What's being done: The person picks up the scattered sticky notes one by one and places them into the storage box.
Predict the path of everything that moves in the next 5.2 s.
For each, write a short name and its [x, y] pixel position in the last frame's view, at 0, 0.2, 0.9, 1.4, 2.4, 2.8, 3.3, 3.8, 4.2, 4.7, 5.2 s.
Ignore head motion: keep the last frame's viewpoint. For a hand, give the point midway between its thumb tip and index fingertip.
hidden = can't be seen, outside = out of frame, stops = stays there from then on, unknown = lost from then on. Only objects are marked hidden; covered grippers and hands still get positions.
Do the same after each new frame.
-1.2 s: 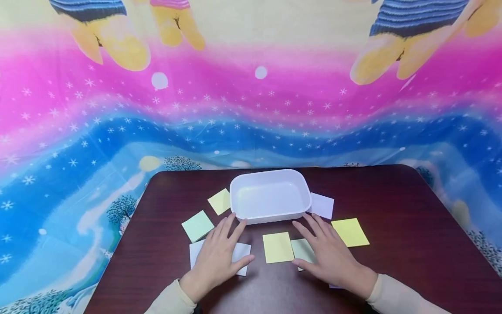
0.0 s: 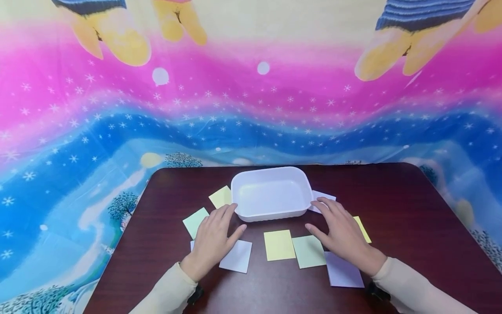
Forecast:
left hand: [243, 216] [241, 212] [234, 203] stops
right hand: [313, 216] [315, 210] [318, 194] [316, 187] [312, 189] [313, 190] [312, 191] [313, 192] [313, 194] stops

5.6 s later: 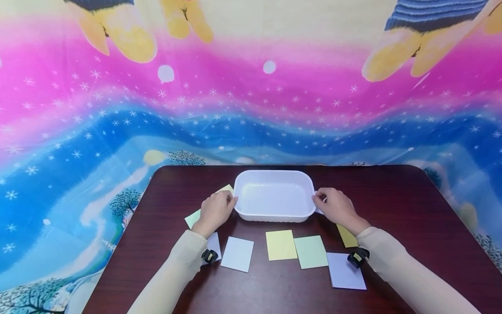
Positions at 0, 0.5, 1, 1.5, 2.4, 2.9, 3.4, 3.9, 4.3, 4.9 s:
left hand: [237, 202] [236, 204] [237, 202] [237, 199] [243, 207] [246, 211] [247, 216] [253, 224] [255, 229] [257, 235]
right hand: [316, 199] [317, 201] [319, 200] [322, 202] [316, 216] [311, 225] [310, 233] [310, 239] [312, 243] [313, 246]

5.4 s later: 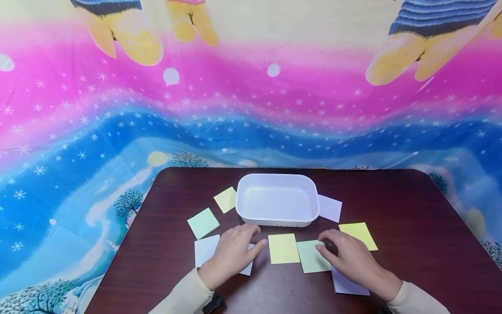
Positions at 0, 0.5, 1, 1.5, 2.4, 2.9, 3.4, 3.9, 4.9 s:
left hand: [264, 238] [269, 239] [274, 241] [278, 242] [287, 246] [291, 250] [294, 252] stops
right hand: [320, 246] [325, 241] [330, 235] [334, 227] [336, 219] [338, 212] [336, 207] [336, 204] [332, 204]

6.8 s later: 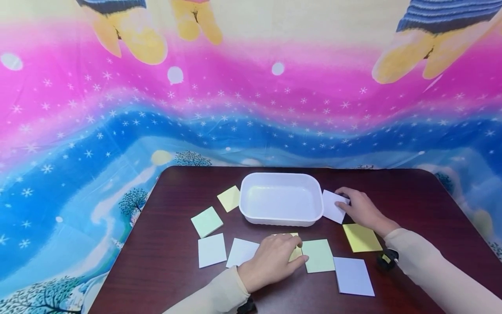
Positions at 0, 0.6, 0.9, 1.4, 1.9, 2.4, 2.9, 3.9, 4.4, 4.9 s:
lavender sticky note pad: [335, 206] [337, 200] [338, 195] [339, 188] [336, 189] [331, 191] [326, 192] [315, 195] [310, 196] [306, 199]
left hand: [307, 252] [307, 253] [306, 252] [306, 250] [305, 247] [303, 244] [301, 240] [296, 235] [292, 233] [288, 232]
right hand: [339, 200] [342, 193] [344, 189] [346, 182] [343, 183] [338, 185] [332, 186] [320, 188] [314, 190] [309, 193]

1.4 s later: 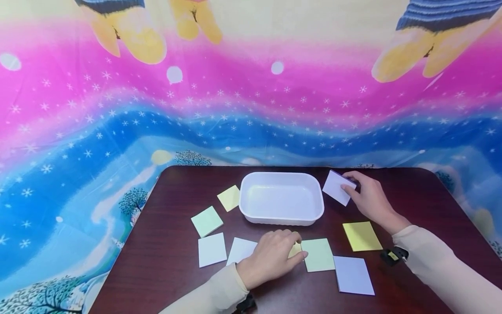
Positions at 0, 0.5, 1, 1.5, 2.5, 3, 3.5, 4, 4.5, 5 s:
lavender sticky note pad: [339, 188] [336, 188] [331, 190] [326, 192] [315, 194] [310, 195] [306, 198] [302, 200] [298, 205] [296, 207]
left hand: [306, 249] [304, 246] [303, 244] [301, 239] [296, 235] [292, 233] [288, 232] [286, 230] stops
right hand: [346, 181] [343, 182] [338, 184] [332, 185] [320, 187] [314, 189] [309, 192] [306, 194] [301, 199] [299, 202]

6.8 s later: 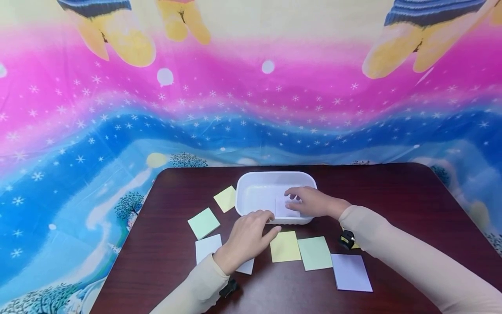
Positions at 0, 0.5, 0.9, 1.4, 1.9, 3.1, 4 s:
left hand: [279, 225] [277, 225] [277, 225] [276, 226] [275, 227] [267, 228] [256, 225]
right hand: [287, 202] [287, 198] [287, 204] [287, 210] [287, 215] [281, 233] [276, 237]

